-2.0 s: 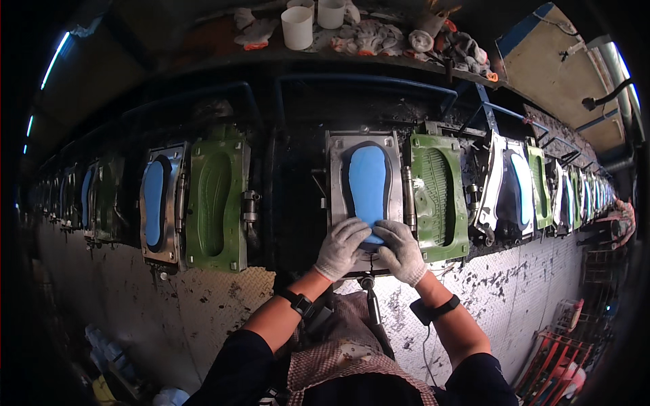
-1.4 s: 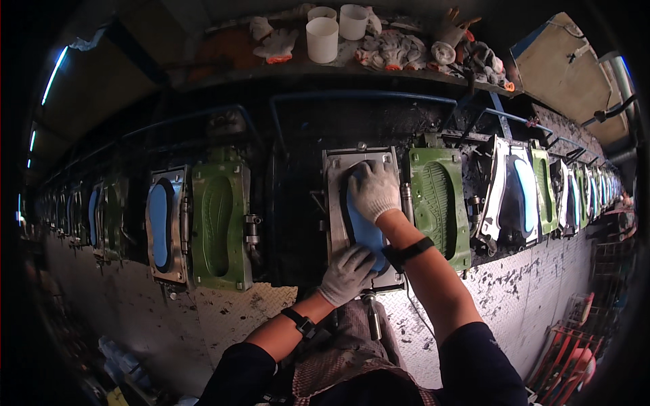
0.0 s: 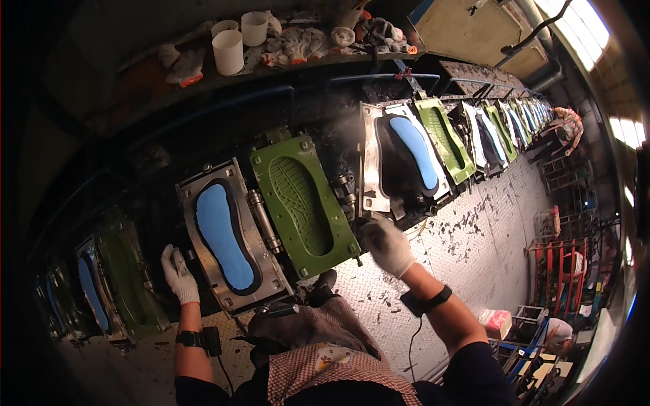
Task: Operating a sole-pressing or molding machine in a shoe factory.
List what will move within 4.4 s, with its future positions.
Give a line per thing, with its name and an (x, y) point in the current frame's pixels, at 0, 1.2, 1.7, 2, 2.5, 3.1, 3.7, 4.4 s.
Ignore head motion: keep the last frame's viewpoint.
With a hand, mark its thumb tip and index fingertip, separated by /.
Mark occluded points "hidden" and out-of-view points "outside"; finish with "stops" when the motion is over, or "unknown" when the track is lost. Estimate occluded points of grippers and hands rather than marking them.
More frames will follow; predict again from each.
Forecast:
silver hinged mold frame: (378, 162) (409, 151) (417, 151) (416, 154) (413, 152) (425, 152) stops
metal clamp lever: hidden (467, 205) (467, 205) (467, 205) (467, 205) (454, 202) (457, 197) (472, 191)
left hand: (173, 255)/(169, 245) (414, 196)/(403, 169) (429, 186)/(425, 183) (431, 197)/(427, 187) (428, 194)/(429, 185) (396, 138)/(383, 123) (428, 194)/(422, 184) (493, 179)/(488, 163)
right hand: (364, 237)/(364, 229) (401, 134)/(398, 116) (432, 178)/(432, 177) (415, 147)/(411, 138) (412, 128)/(407, 119) (446, 222)/(443, 214) (444, 216)/(436, 208) (477, 132)/(476, 123)

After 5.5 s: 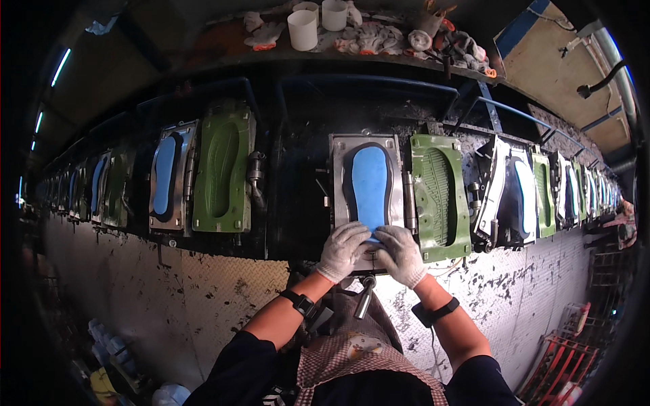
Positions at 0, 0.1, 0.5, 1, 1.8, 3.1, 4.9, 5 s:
silver hinged mold frame: (493, 189) (493, 189) (493, 189) (493, 189) (493, 189) (512, 199) (527, 198) (527, 198)
metal clamp lever: (365, 299) (365, 299) (365, 299) (365, 299) (375, 274) hidden hidden hidden
metal clamp lever: hidden hidden hidden hidden (484, 230) (484, 230) (518, 262) (523, 260)
left hand: (366, 245)/(366, 233) (372, 239)/(367, 229) (373, 258)/(373, 243) (363, 252)/(376, 240) (285, 191)/(294, 190) (508, 243)/(487, 223) (521, 245)/(531, 226) (533, 198)/(526, 176)
right hand: (380, 251)/(378, 234) (380, 231)/(383, 230) (365, 173)/(373, 160) (390, 236)/(389, 232) (362, 284)/(362, 279) (551, 176)/(556, 160) (523, 269)/(521, 261) (527, 263)/(525, 256)

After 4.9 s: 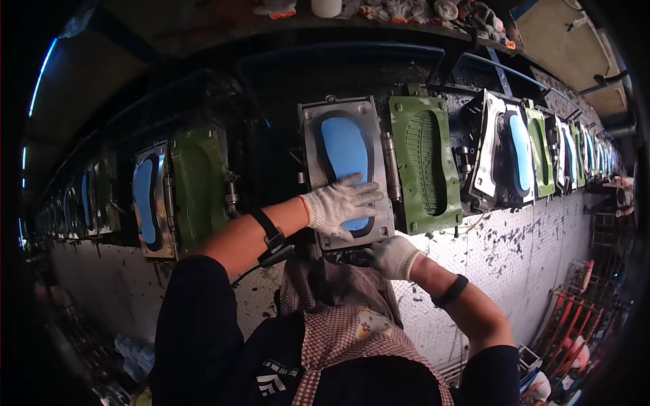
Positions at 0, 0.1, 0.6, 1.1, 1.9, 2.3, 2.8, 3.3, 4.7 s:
silver hinged mold frame: (489, 145) (489, 145) (489, 145) (489, 145) (505, 154) (512, 154) (518, 152) (514, 153) (522, 150)
metal clamp lever: hidden hidden hidden hidden hidden (534, 223) (534, 223) (534, 223) (523, 208)
left hand: (353, 237)/(381, 209) (347, 170)/(343, 136) (291, 214)/(287, 206) (347, 133)/(333, 114) (496, 205)/(477, 187) (505, 190)/(492, 165) (520, 184)/(516, 176) (514, 194)/(516, 182) (433, 157)/(425, 155)
right hand: (368, 269)/(367, 256) (371, 263)/(367, 252) (383, 264)/(381, 245) (471, 217)/(473, 208) (506, 138)/(502, 130) (516, 150)/(519, 133) (521, 179)/(519, 177) (501, 133)/(504, 116) (520, 220)/(514, 211)

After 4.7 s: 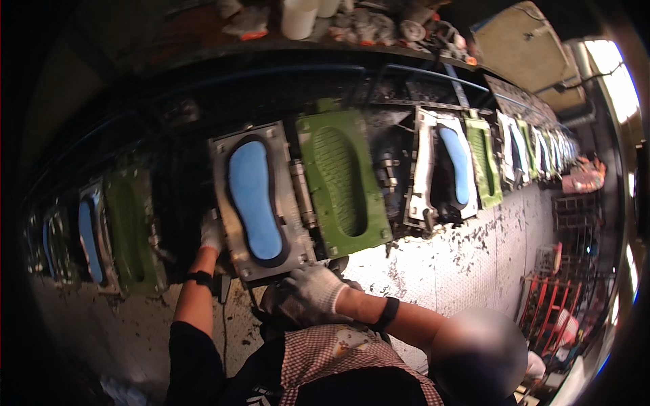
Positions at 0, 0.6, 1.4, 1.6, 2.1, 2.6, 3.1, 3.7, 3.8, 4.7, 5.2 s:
silver hinged mold frame: (422, 167) (422, 167) (447, 167) (456, 169) (458, 170) stops
metal clamp lever: (284, 284) (302, 295) hidden hidden hidden hidden hidden hidden hidden hidden hidden
metal clamp lever: hidden (470, 243) (470, 243) (470, 243) (470, 243) (470, 243) (468, 231) (480, 227) (477, 226) (490, 231) (490, 231)
left hand: (211, 207)/(213, 204) (410, 231)/(395, 202) (445, 213)/(416, 193) (451, 206)/(452, 190) (461, 205)/(457, 195) (459, 210)/(458, 199) (462, 184)/(462, 169) (410, 223)/(403, 220) (449, 219)/(446, 211) (502, 170)/(499, 152) (508, 180)/(492, 169)
right hand: (297, 296)/(288, 281) (430, 147)/(431, 142) (452, 142)/(454, 125) (459, 171)/(453, 160) (457, 191)/(456, 190) (447, 144)/(444, 132) (464, 253)/(461, 255) (470, 249)/(472, 248) (468, 250)/(469, 248) (500, 130)/(498, 124) (515, 135)/(511, 125)

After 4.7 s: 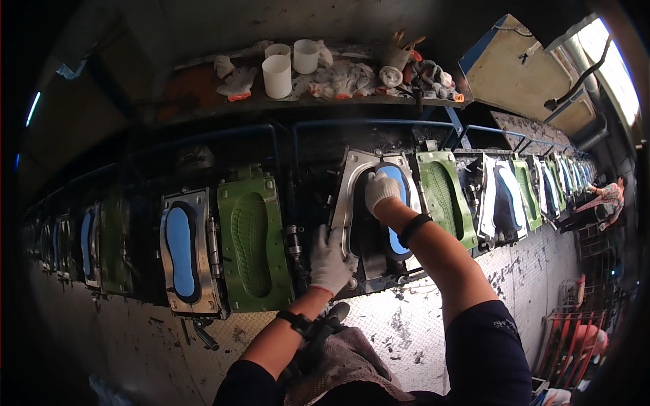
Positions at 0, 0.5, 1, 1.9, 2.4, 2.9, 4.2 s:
silver hinged mold frame: (350, 206) (395, 219) (401, 216) stops
silver hinged mold frame: (487, 196) (487, 196) (487, 196) (487, 196) (487, 196) (487, 196) (506, 207)
left hand: (352, 257)/(339, 228) (392, 272)/(362, 253) (404, 251)/(406, 236) (415, 262)/(414, 249) (420, 239)/(426, 225) (341, 239)/(339, 241) (504, 251)/(487, 240)
right hand: (376, 188)/(379, 178) (394, 191)/(393, 175) (414, 247)/(410, 232) (417, 198)/(419, 188) (425, 304)/(408, 295) (451, 277)/(442, 278) (507, 190)/(501, 185)

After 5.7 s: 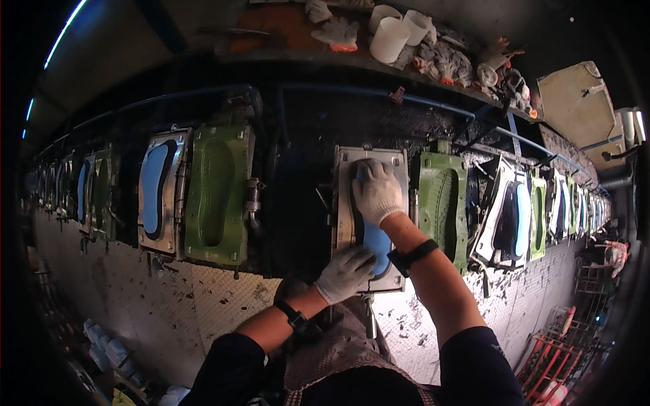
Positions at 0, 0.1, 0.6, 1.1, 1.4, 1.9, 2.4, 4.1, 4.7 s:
silver hinged mold frame: (494, 211) (494, 211) (494, 211) (494, 211) (494, 211) (494, 211) (493, 211) (526, 225) (528, 222)
metal clamp lever: (370, 318) (370, 318) (379, 305) (384, 308) (384, 308) (384, 308) hidden hidden hidden
metal clamp lever: hidden hidden hidden (481, 280) (481, 280) (481, 280) (481, 280) (481, 280) (511, 283)
left hand: (370, 276)/(375, 261) (370, 274)/(371, 265) (376, 285)/(402, 257) (286, 219)/(280, 205) (286, 219)/(283, 209) (485, 309)/(484, 299) (470, 258)/(458, 238) (516, 262)/(519, 254) (526, 231)/(524, 213)
right hand: (357, 182)/(362, 165) (360, 182)/(368, 160) (371, 318)/(361, 313) (420, 309)/(417, 300) (501, 254)/(500, 247) (504, 206)/(504, 194) (510, 209)/(509, 191) (519, 201)/(521, 186) (508, 295)/(502, 297)

